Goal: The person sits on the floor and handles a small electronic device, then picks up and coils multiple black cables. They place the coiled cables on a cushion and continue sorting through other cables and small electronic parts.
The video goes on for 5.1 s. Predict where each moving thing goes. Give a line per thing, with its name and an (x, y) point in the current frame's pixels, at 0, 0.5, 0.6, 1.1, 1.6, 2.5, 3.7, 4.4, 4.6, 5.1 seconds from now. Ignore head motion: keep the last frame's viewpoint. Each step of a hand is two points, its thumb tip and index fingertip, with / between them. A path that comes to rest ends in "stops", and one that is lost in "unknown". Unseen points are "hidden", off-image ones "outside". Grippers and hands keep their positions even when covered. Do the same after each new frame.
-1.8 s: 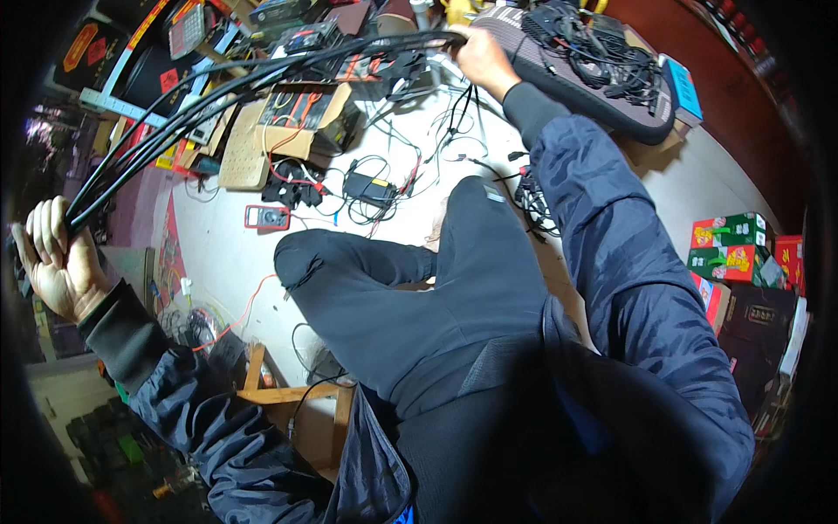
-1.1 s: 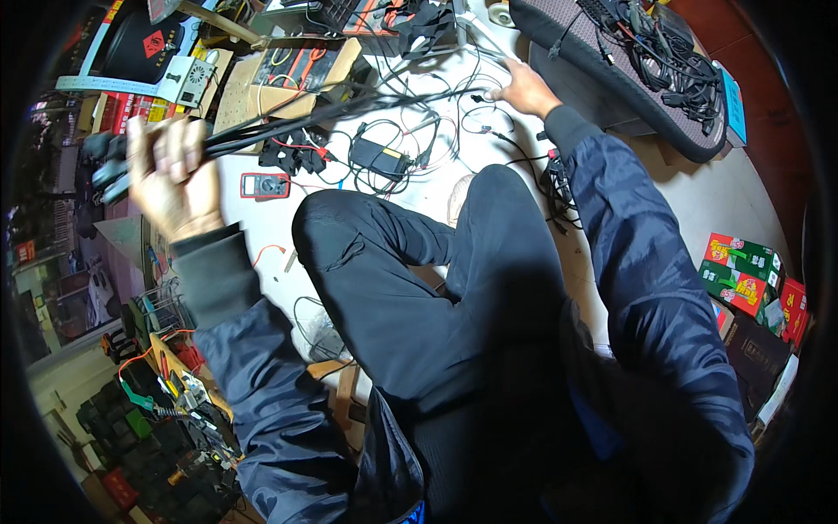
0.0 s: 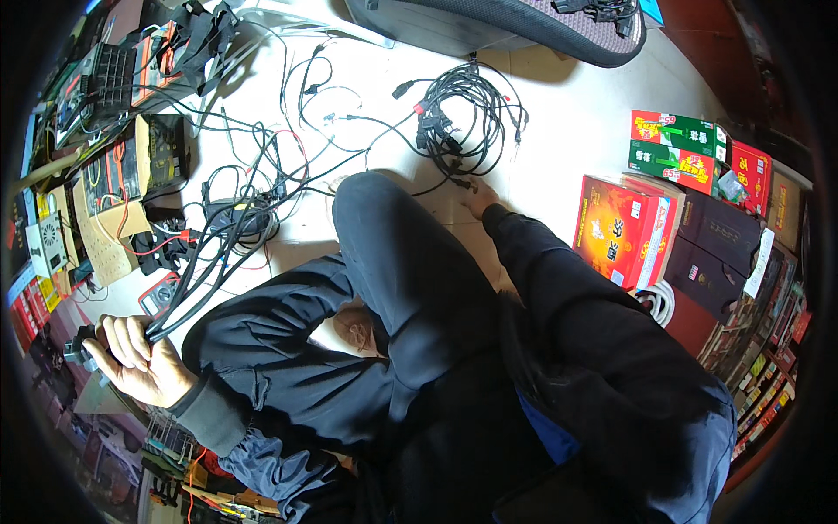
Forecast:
bundle of black cables: (203, 278) (212, 268) (215, 259) (186, 292) (163, 326) (174, 474) (248, 371) (223, 448) (212, 457) (214, 476)
black power cord: (432, 189) (444, 184) (466, 190) (607, 344) (589, 325) hidden hidden hidden hidden hidden
left hand: (91, 340)/(117, 354) (81, 331)/(105, 342) (80, 325)/(106, 339) (71, 312)/(106, 345) (112, 301)/(143, 330) outside (261, 375)/(296, 378) (189, 492)/(187, 490) (206, 499)/(165, 471) outside
right hand: (457, 199)/(468, 183) (448, 176)/(458, 163) (454, 166)/(462, 155) (523, 142)/(522, 135) (534, 138)/(537, 131) (350, 341)/(299, 356) unknown

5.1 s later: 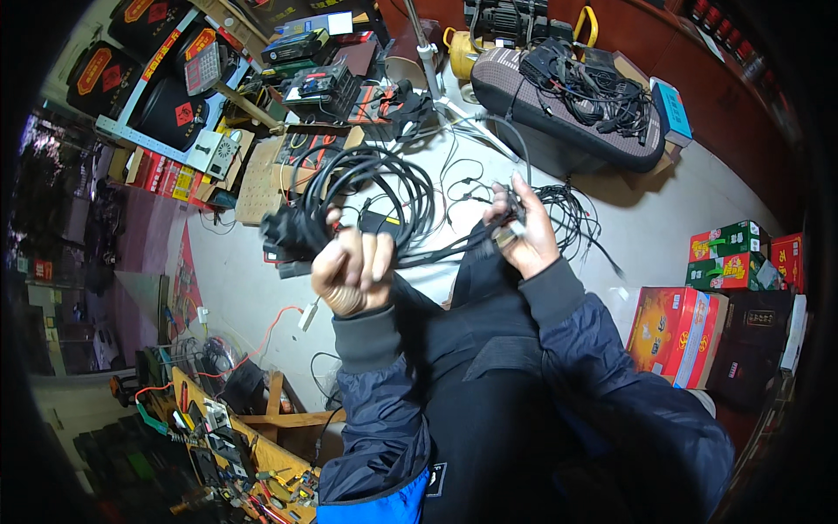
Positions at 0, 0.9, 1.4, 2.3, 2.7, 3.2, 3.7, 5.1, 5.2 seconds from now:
bundle of black cables: (369, 210) (336, 174) (390, 215) (431, 218) (412, 207) (404, 208) (401, 212) (407, 216) (416, 213)
left hand: (337, 243)/(339, 202) (324, 198)/(333, 224) (361, 252)/(366, 229) (397, 214)/(416, 208) (379, 206)/(391, 199) (373, 206)/(391, 188) (369, 218)/(387, 192) (398, 214)/(409, 205) (408, 214)/(417, 210)
right hand: (514, 177)/(501, 188) (396, 183)/(372, 207) (437, 173)/(418, 192) (451, 202)/(428, 193) (445, 181)/(438, 185) (447, 194)/(430, 185) (446, 201)/(434, 192) (452, 202)/(444, 189) (433, 221)/(427, 198)

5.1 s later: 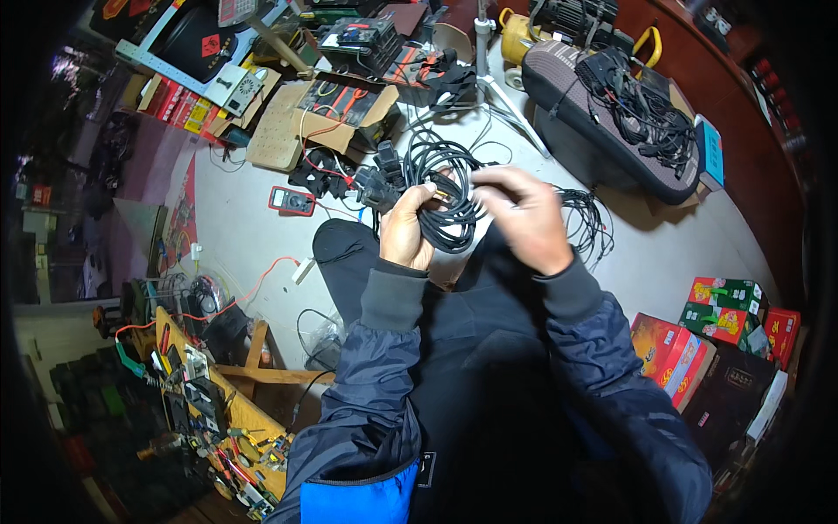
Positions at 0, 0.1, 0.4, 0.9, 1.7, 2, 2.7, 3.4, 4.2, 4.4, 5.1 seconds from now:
bundle of black cables: (439, 194) (449, 193) (443, 206) (441, 213) (443, 202) (437, 195) (475, 230) (451, 207) (457, 232) (465, 230) (446, 189)
left hand: (429, 189)/(442, 182) (439, 192)/(450, 190) (437, 202)/(446, 201) (427, 196)/(437, 194) (418, 183)/(416, 197) (399, 168)/(402, 183) (473, 235)/(462, 236) (420, 183)/(428, 194) (460, 222)/(462, 194) (450, 221)/(452, 215) (438, 207)/(447, 194)
right hand: (491, 191)/(485, 174) (466, 206)/(464, 180) (451, 206)/(456, 184) (456, 218)/(460, 194) (520, 193)/(516, 188) (591, 180)/(584, 171) (569, 123)/(559, 127) (552, 156)/(544, 148) (480, 222)/(470, 211) (487, 225)/(471, 214) (458, 207)/(459, 191)

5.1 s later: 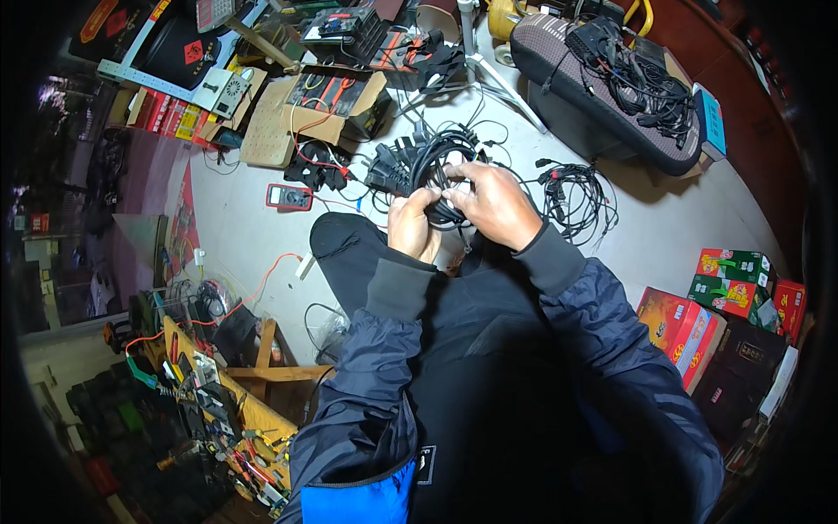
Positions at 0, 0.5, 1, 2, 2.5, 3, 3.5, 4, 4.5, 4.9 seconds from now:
bundle of black cables: (439, 173) (444, 172) (455, 164) (439, 158) (427, 156) (457, 163) (339, 139) (398, 138) (432, 162) (438, 166)
left hand: (432, 191)/(441, 178) (439, 194)/(446, 189) (443, 190)/(446, 182) (413, 173)/(428, 168) (414, 178)/(409, 165) (428, 179)/(450, 168) (338, 159)/(343, 150) (376, 162)/(387, 169) (404, 162)/(427, 168) (411, 165)/(431, 161)
right hand: (452, 190)/(452, 174) (449, 196)/(453, 192) (477, 169)/(469, 177) (436, 241)/(424, 260) (476, 230)/(454, 217) (443, 249)/(441, 216) (496, 222)/(497, 192) (449, 165)/(436, 165) (449, 195)/(431, 178) (463, 183)/(454, 160)

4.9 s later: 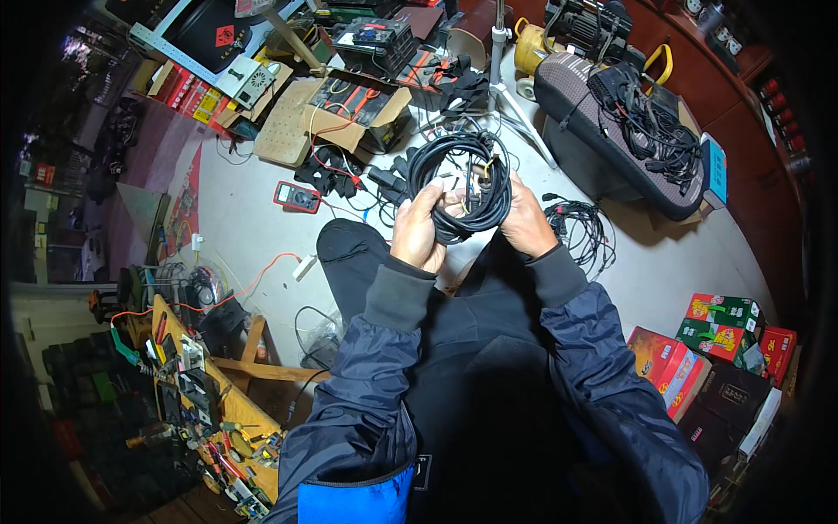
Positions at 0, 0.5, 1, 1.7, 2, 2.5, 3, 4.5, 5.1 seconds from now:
bundle of black cables: (458, 186) (450, 180) (416, 181) (470, 195) (438, 191) (463, 214) (526, 224) (401, 235) (408, 234)
black power adapter with cable: (670, 147) (670, 147) (670, 147) (670, 147) (670, 147) (670, 147) (670, 147) (670, 146) (696, 180)
left hand: (433, 181)/(453, 181) (434, 186)/(442, 187) (399, 181)/(413, 186) (443, 185)/(458, 185) (417, 190)/(436, 197) (437, 221)/(447, 208) (502, 240)/(512, 220) (388, 249)/(387, 238) (396, 246)/(395, 237)
right hand: (480, 206)/(474, 183) (457, 204)/(465, 171) (495, 193)/(486, 197) (498, 166)/(479, 170) (520, 159)/(487, 167) (491, 221)/(474, 216) (544, 239)/(529, 231) (672, 146)/(692, 164) (706, 180)/(706, 179)

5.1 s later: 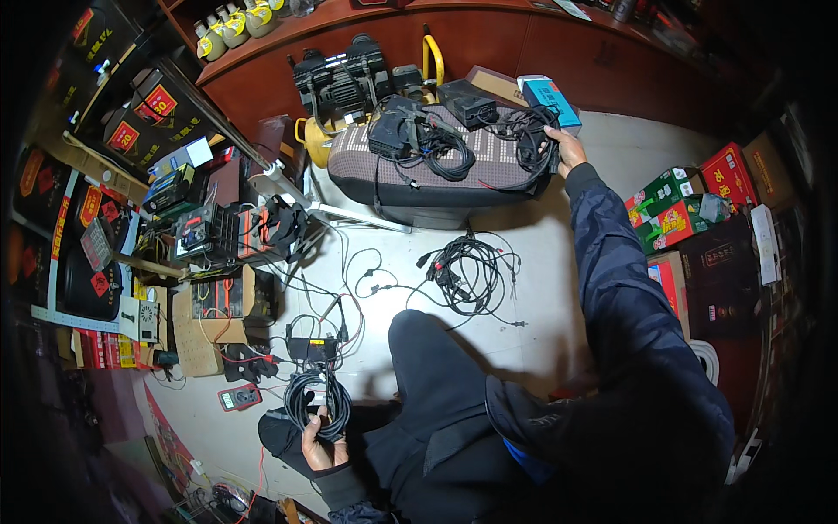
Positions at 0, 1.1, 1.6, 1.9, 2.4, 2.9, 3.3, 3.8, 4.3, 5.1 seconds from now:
black power adapter with cable: (534, 136) (525, 131) (515, 145) (517, 139) (522, 143) (505, 138) (516, 146) (513, 145) (520, 142) (522, 150)
black power cord: hidden hidden hidden hidden hidden hidden hidden hidden (539, 116) (599, 90)
right hand: (543, 129)/(543, 127) (542, 131)/(548, 127) (537, 153)/(540, 150) (531, 116)/(531, 122) (542, 139)/(552, 135) (506, 126)/(521, 121) (488, 176)/(502, 162) (536, 144)/(537, 139) (544, 115)/(545, 109) (622, 39)/(612, 40)

